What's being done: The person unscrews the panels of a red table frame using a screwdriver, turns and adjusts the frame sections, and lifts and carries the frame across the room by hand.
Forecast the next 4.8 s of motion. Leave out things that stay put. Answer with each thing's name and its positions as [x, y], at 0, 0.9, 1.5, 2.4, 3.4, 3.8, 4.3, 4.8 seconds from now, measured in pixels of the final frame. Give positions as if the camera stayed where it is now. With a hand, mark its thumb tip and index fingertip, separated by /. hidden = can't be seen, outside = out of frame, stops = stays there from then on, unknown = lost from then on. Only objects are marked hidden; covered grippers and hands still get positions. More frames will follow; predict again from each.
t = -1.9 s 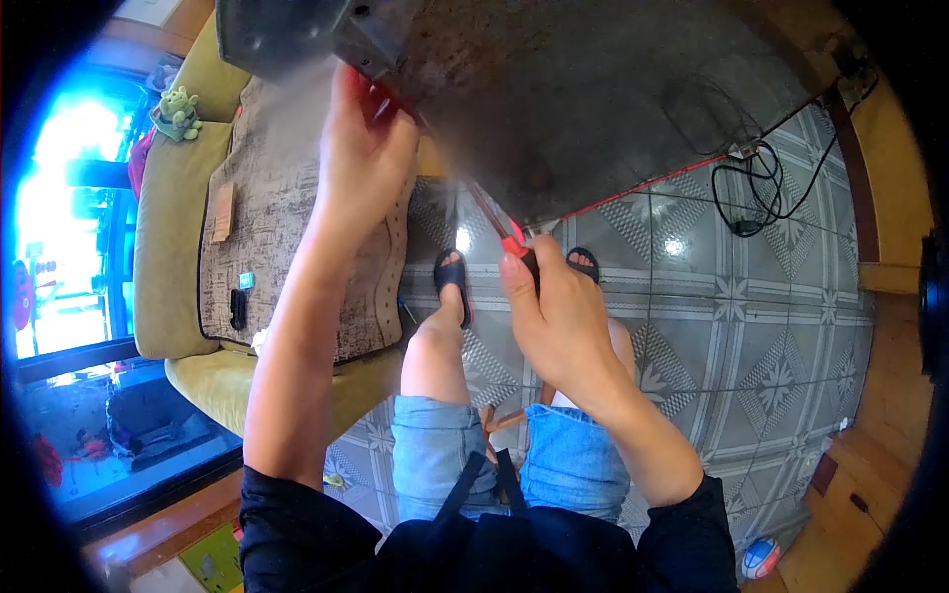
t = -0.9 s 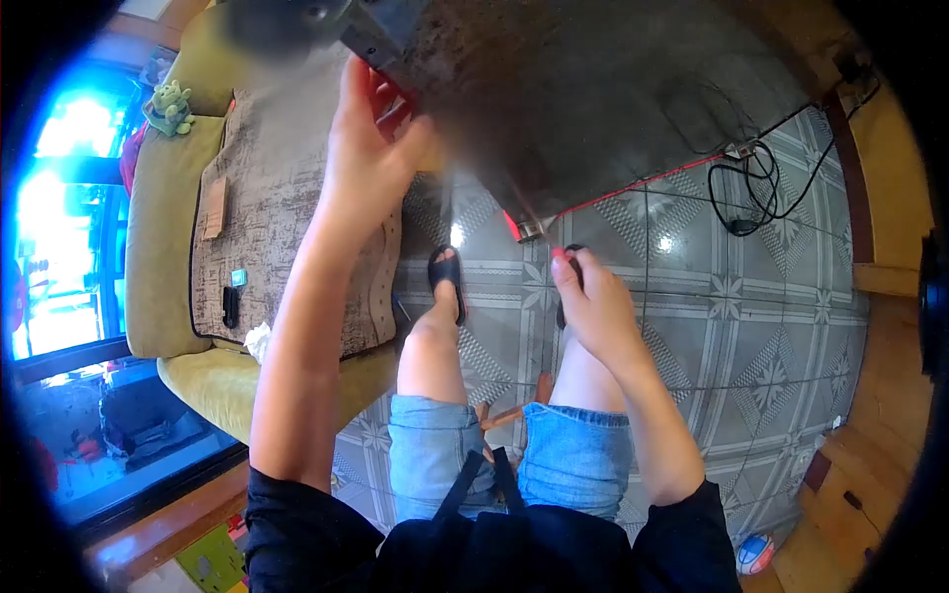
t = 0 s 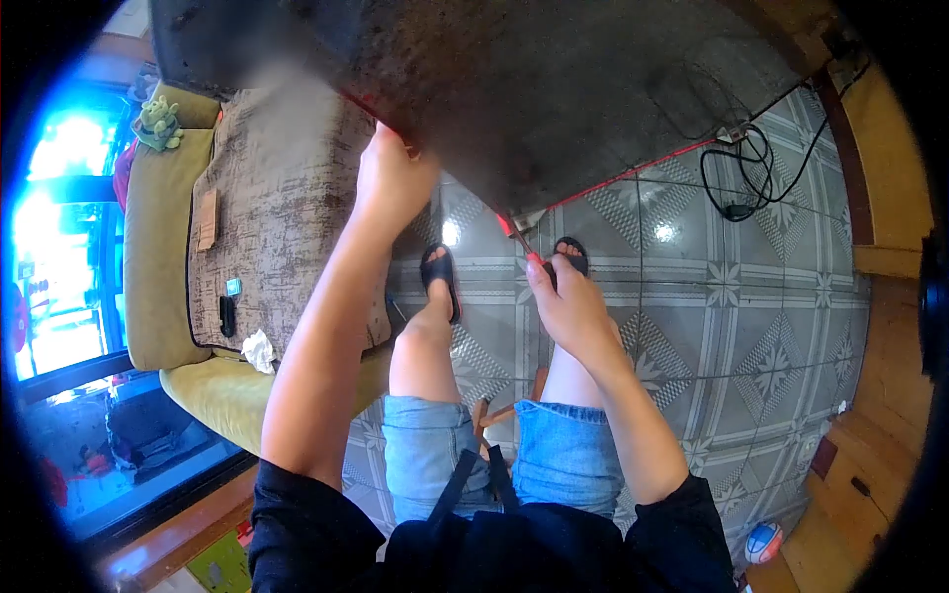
red and black screwdriver: [531, 254] [625, 262] [621, 251] [593, 247] [521, 247] [484, 233] [478, 237] [453, 249]
red table frame with panels: [534, 74] [521, 84] [536, 82] [518, 80] [426, 47] [368, 68] [337, 53] [339, 62]
left hand: [428, 148]/[425, 138] [430, 153]/[415, 134] [425, 147]/[412, 148] [433, 150]/[420, 118] [413, 129]/[380, 71] [348, 115]/[310, 51] [368, 94]/[347, 55] [372, 92]/[341, 54]
right hand: [535, 265]/[550, 276] [612, 272]/[613, 271] [604, 279]/[617, 267] [579, 274]/[598, 260] [511, 298]/[529, 254] [468, 298]/[493, 238] [454, 306]/[488, 243] [424, 326]/[472, 256]

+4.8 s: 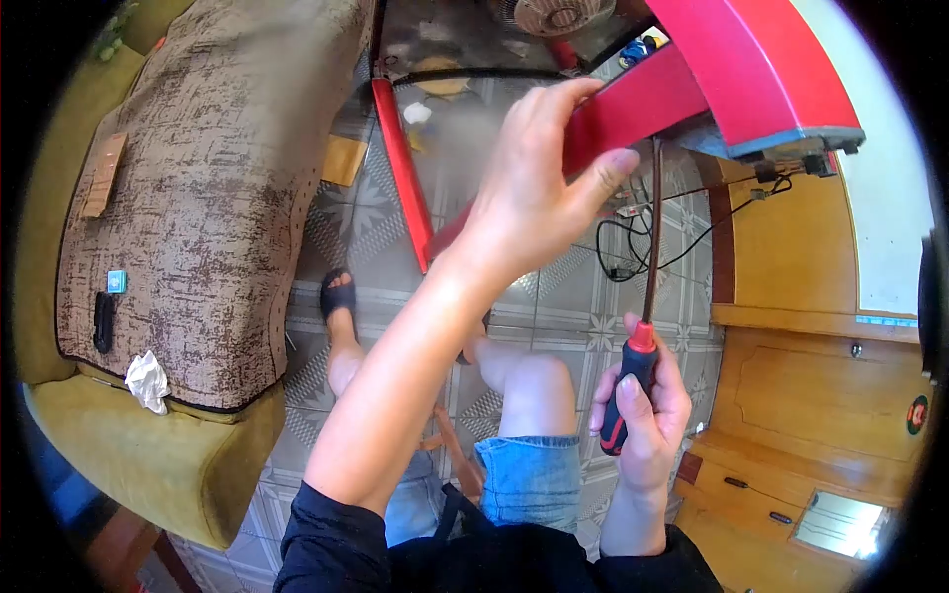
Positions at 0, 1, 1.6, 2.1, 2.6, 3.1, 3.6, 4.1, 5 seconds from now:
red and black screwdriver: [645, 319] [731, 335] [735, 319] [755, 262] [824, 180] [775, 44] [735, 80] [730, 91] [719, 84]
red table frame with panels: [593, 96] [814, 159] [791, 145] [796, 116] [758, 14] [669, 13] [621, 53] [618, 54] [625, 57]
left hand: [620, 158]/[596, 91] [774, 182]/[703, 1] [808, 52]/[743, 21] [790, 49]/outside [775, 78]/outside [567, 124]/[574, 160] [552, 125]/[555, 158] [624, 49]/[581, 130] [528, 112]/[498, 177]
right hand: [628, 377]/[635, 323] [725, 410]/[713, 353] [732, 395]/[715, 337] [747, 327]/[742, 282] [847, 229]/[826, 196] [817, 77]/[787, 40] [775, 93]/[740, 69] [773, 100]/[734, 78] [758, 96]/[731, 77]

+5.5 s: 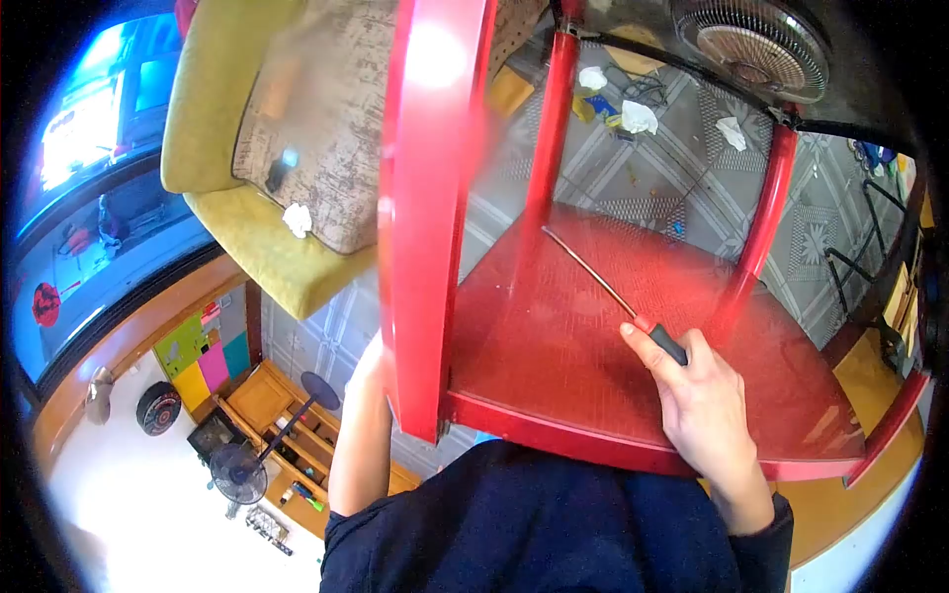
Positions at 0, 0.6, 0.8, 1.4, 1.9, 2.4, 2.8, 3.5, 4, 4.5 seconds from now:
red and black screwdriver: [635, 316] [574, 377] [579, 373] [577, 388] [575, 385] [575, 384] [575, 389] [664, 371] [670, 378] [668, 362]
red table frame with panels: [630, 259] [624, 355] [625, 377] [614, 406] [619, 404] [626, 403] [658, 392] [593, 241] [586, 238] [565, 228]
left hand: [423, 316]/[425, 302] [452, 415]/[381, 326] [451, 409]/[386, 322] [422, 386]/[386, 313] [418, 387]/[384, 313] [417, 382]/[384, 307] [440, 389]/[415, 327] [452, 382]/[400, 309] [456, 402]/[405, 318] [453, 408]/[399, 299]
right hand: [670, 379]/[635, 335] [572, 446]/[614, 422] [572, 440]/[620, 420] [573, 433]/[614, 422] [573, 430]/[612, 416] [578, 427]/[613, 420] [566, 452]/[619, 420] [654, 446]/[689, 405] [659, 445]/[690, 400] [652, 442]/[684, 397]

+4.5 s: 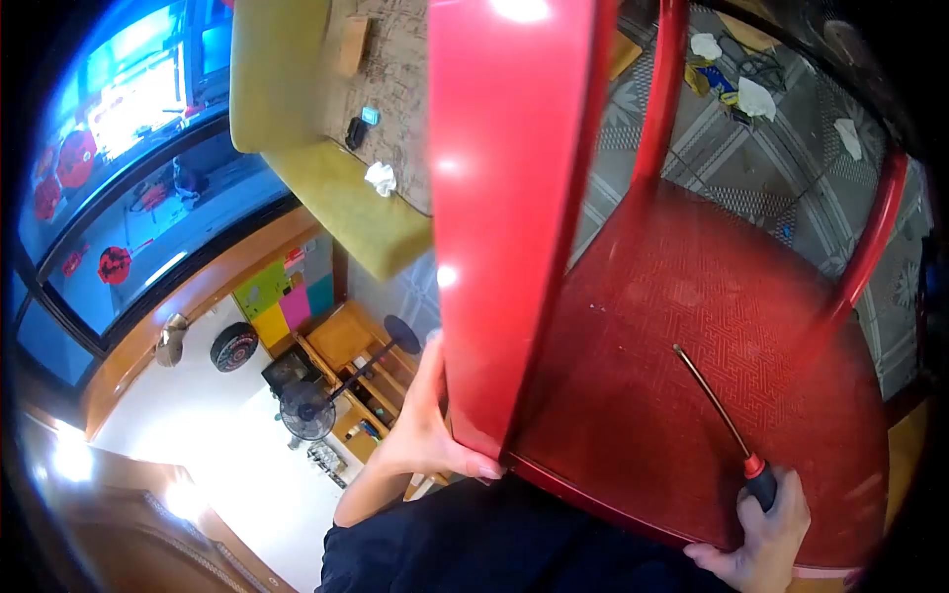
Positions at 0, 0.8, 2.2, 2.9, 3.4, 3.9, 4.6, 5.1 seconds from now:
red and black screwdriver: [747, 455] [759, 447] [756, 447] [783, 494] [531, 501] [537, 471] [540, 472] [537, 480]
red table frame with panels: [682, 274] [683, 291] [688, 343] [672, 472] [690, 445] [700, 452] [709, 447] [710, 449]
left hand: [507, 478]/[471, 328] [487, 467]/[475, 318] [459, 452]/[486, 321] [468, 422]/[498, 322] [481, 373]/[519, 314] [466, 402]/[524, 331] stops
right hand: [697, 538]/[747, 497] [690, 548]/[752, 501] [682, 547]/[752, 504] [721, 531]/[766, 511] [510, 522]/[539, 501] [521, 491]/[548, 471] [525, 492]/[550, 471] [525, 500]/[547, 479]

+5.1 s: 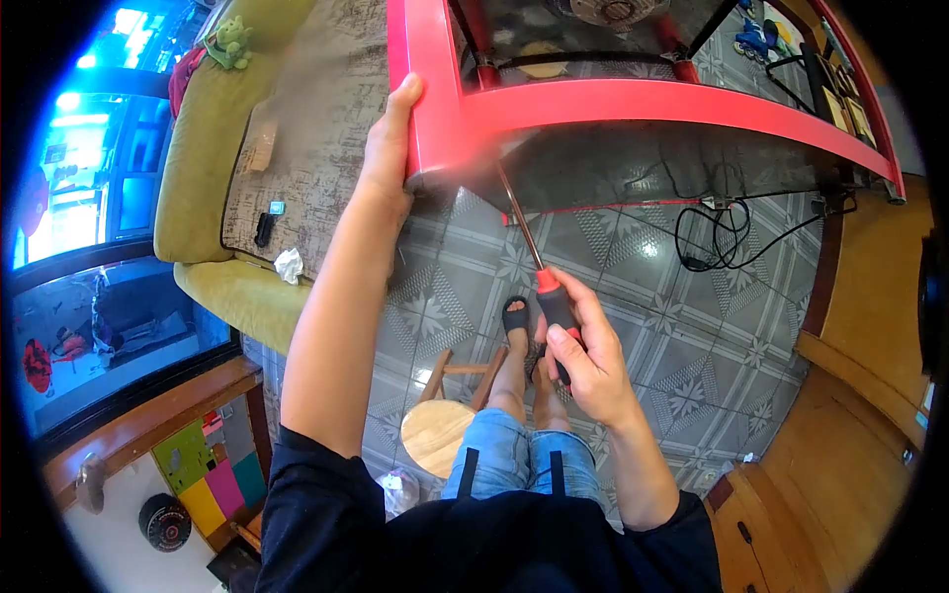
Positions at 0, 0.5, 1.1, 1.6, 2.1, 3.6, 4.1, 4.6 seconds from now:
red and black screwdriver: [541, 270] [541, 267] [526, 267] [518, 280] [513, 287] [524, 273] [527, 270] [523, 276]
red table frame with panels: [615, 86] [617, 85] [632, 72] [605, 75] stops
left hand: [413, 81]/[439, 96] [413, 80]/[440, 95] [420, 82]/[440, 95] [496, 187]/[529, 196] [517, 198]/[538, 225] [521, 190]/[511, 230] [523, 196]/[522, 234] [521, 201]/[524, 238]
right hand: [553, 330]/[554, 277] [554, 327]/[545, 276] [525, 318]/[546, 274] [518, 326]/[503, 316] [508, 365]/[526, 357] [520, 357]/[516, 345] [526, 358]/[534, 335] [562, 333]/[531, 349]

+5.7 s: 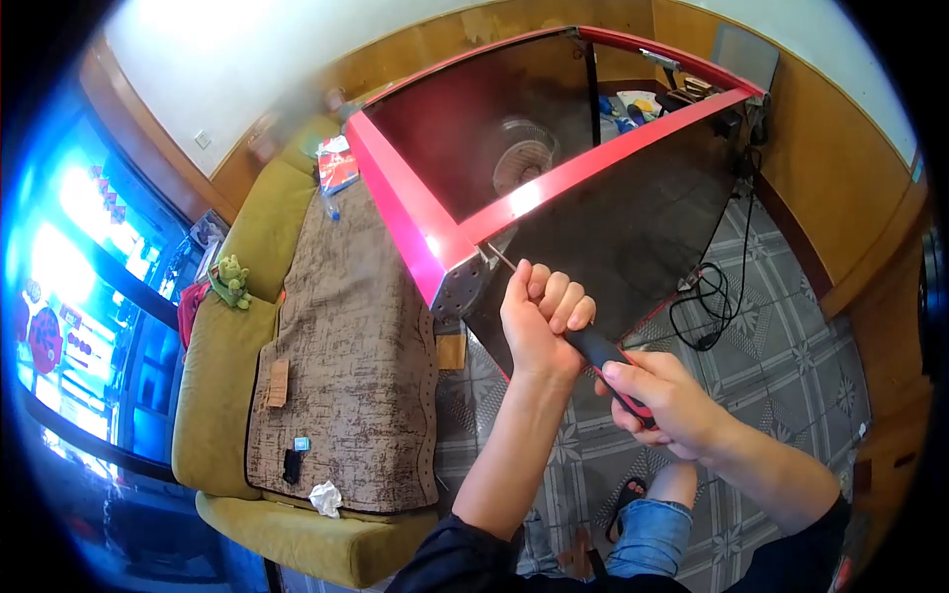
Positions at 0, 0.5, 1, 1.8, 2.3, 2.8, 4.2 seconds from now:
red and black screwdriver: [565, 326] [544, 369] [501, 344] [563, 356] [572, 320] [573, 309] [541, 341]
left hand: [526, 261]/[532, 297] [517, 272]/[531, 304] [518, 278]/[541, 297] [522, 273]/[536, 305] [524, 264]/[537, 298] [522, 284]/[543, 268] [524, 284]/[542, 287]
right hand: [614, 360]/[603, 396] [631, 453]/[619, 466] [656, 399]/[648, 416] [629, 370]/[625, 382] [639, 327]/[602, 384] [621, 322]/[603, 368] [559, 378]/[570, 404]

